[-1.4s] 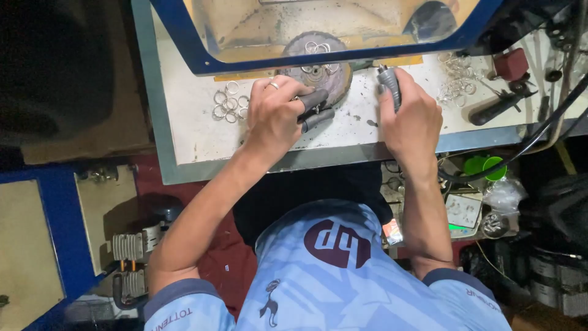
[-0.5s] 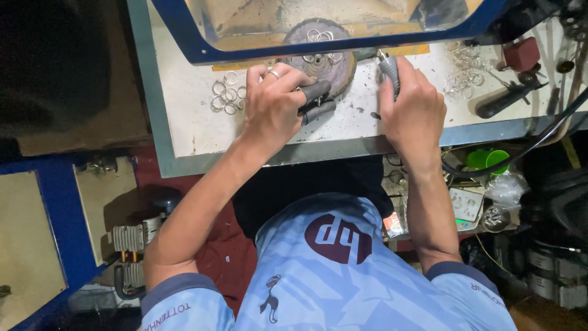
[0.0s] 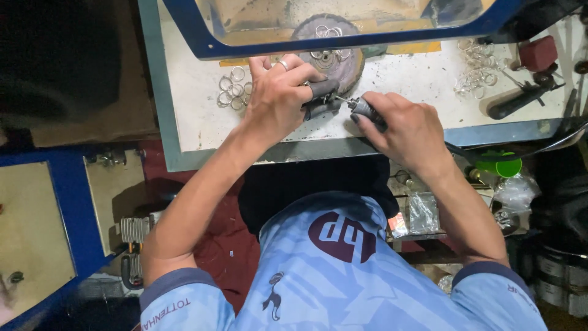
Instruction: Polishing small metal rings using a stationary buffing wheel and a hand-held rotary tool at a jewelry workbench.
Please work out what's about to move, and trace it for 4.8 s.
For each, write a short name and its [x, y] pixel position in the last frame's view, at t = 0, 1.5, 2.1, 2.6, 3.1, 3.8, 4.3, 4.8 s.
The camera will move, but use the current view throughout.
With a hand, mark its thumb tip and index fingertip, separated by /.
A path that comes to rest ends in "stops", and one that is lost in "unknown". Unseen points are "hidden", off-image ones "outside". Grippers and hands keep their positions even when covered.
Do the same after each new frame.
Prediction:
grey hand-held rotary tool: [366, 110] [350, 109] [352, 111] [353, 112] [358, 112] [354, 108] stops
left hand: [316, 92]/[320, 92] [322, 98]/[312, 99] [300, 95]/[309, 101] [313, 96]/[313, 99] [310, 96]/[319, 93] [327, 100]/[331, 87] [320, 95]/[314, 97] [323, 92]/[316, 95]

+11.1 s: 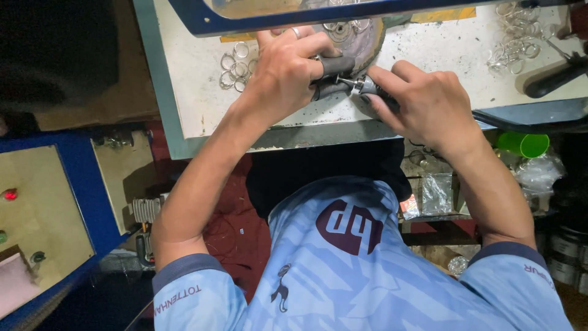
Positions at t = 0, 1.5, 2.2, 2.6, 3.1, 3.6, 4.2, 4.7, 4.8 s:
grey hand-held rotary tool: [369, 86] [367, 89] [371, 87] [371, 90] [388, 88] [367, 87] [387, 88] [417, 99] [418, 100]
small silver ring: [336, 80] [338, 79] [339, 79] [338, 81] [336, 77] [337, 78] [337, 76] [302, 87] [294, 89]
left hand: [327, 72]/[329, 72] [331, 69]/[338, 70] [319, 70]/[323, 76] [316, 69]/[324, 74] [318, 78]/[332, 69] [320, 71]/[320, 76] [307, 65]/[320, 72] [309, 98]/[294, 97] [308, 108]/[285, 90]
right hand: [371, 96]/[375, 72] [360, 96]/[375, 75] [370, 95]/[377, 73] [370, 98]/[375, 75] [379, 95]/[396, 81] [361, 97]/[377, 74] [381, 98]/[396, 81] [407, 102]/[417, 82] [408, 102]/[417, 80]

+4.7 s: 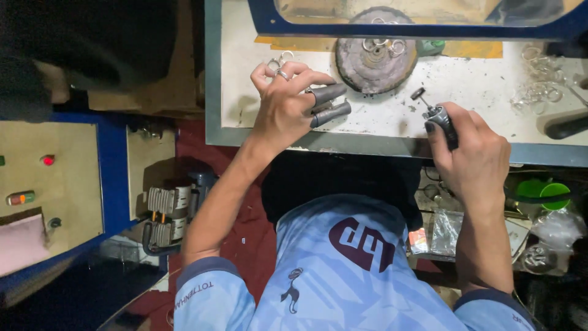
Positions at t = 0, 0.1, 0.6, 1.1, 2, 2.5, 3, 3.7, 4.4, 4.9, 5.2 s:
grey hand-held rotary tool: [442, 122] [443, 124] [445, 125] [443, 125] [440, 125] [438, 121] [440, 121] [438, 122] [439, 122] [430, 110] [407, 86]
small silver ring: [340, 93] [333, 94] [297, 98] [297, 98] [297, 98] [311, 96] [353, 102] [356, 97] [365, 83] [371, 73] [371, 73]
left hand: [343, 106]/[329, 103] [341, 113]/[323, 96] [271, 135]/[259, 127] [294, 129]/[286, 121] [356, 142]/[334, 148] [326, 124]/[305, 145] [340, 125]/[321, 138] [318, 121]/[329, 138] [335, 92]/[345, 110] [338, 103]/[347, 109] [338, 103]/[346, 109]
right hand: [432, 124]/[443, 107] [433, 124]/[444, 106] [437, 124]/[446, 108] [432, 124]/[445, 109] [425, 128]/[435, 110] [427, 125]/[434, 105] [428, 123]/[437, 104] [425, 121]/[434, 108] [426, 122]/[436, 107] [415, 110]/[428, 95] [392, 80]/[408, 74]

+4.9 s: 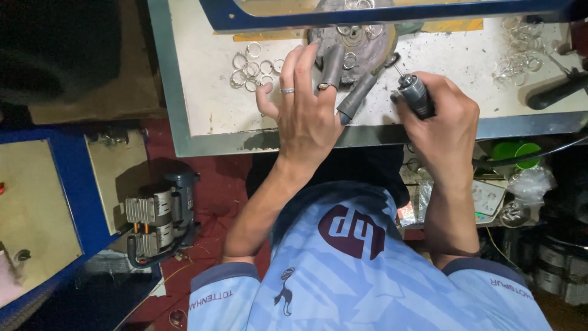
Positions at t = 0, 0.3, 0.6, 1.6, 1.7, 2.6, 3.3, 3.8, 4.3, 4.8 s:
grey hand-held rotary tool: [415, 95] [390, 72] [368, 51] [387, 46] [383, 47] [398, 62] [438, 50] [434, 54] [435, 71] [382, 93]
small silver ring: [349, 61] [349, 61] hidden hidden hidden [348, 78] [350, 82] stops
left hand: [317, 97]/[327, 102] [317, 96]/[327, 103] [304, 103]/[316, 113] [307, 100]/[330, 72] [310, 100]/[331, 77] [311, 88]/[342, 72] [312, 79]/[330, 84] [333, 69]/[336, 76] [307, 74]/[321, 79] [312, 73]/[327, 81]
right hand: [399, 96]/[412, 79] [374, 67]/[390, 59] [354, 52]/[364, 42] [367, 58]/[372, 50] [368, 63]/[368, 48] [366, 69]/[391, 59] [435, 53]/[439, 45] [432, 56]/[440, 51] [426, 68]/[432, 58] [375, 102]/[388, 80]

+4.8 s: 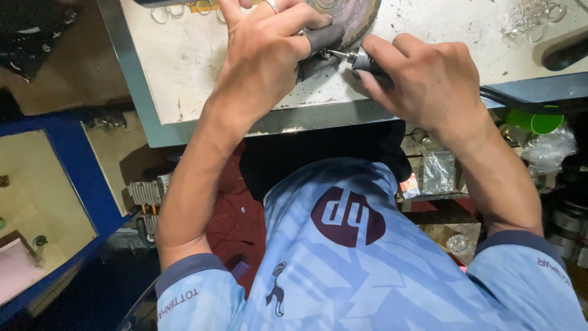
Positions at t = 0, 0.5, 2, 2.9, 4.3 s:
grey hand-held rotary tool: [369, 63] [364, 61] [370, 61] [410, 64] [405, 65]
right hand: [362, 74]/[376, 46] [361, 72]/[373, 42] [368, 72]/[373, 43] [401, 65]/[409, 45] [394, 65]/[405, 46]

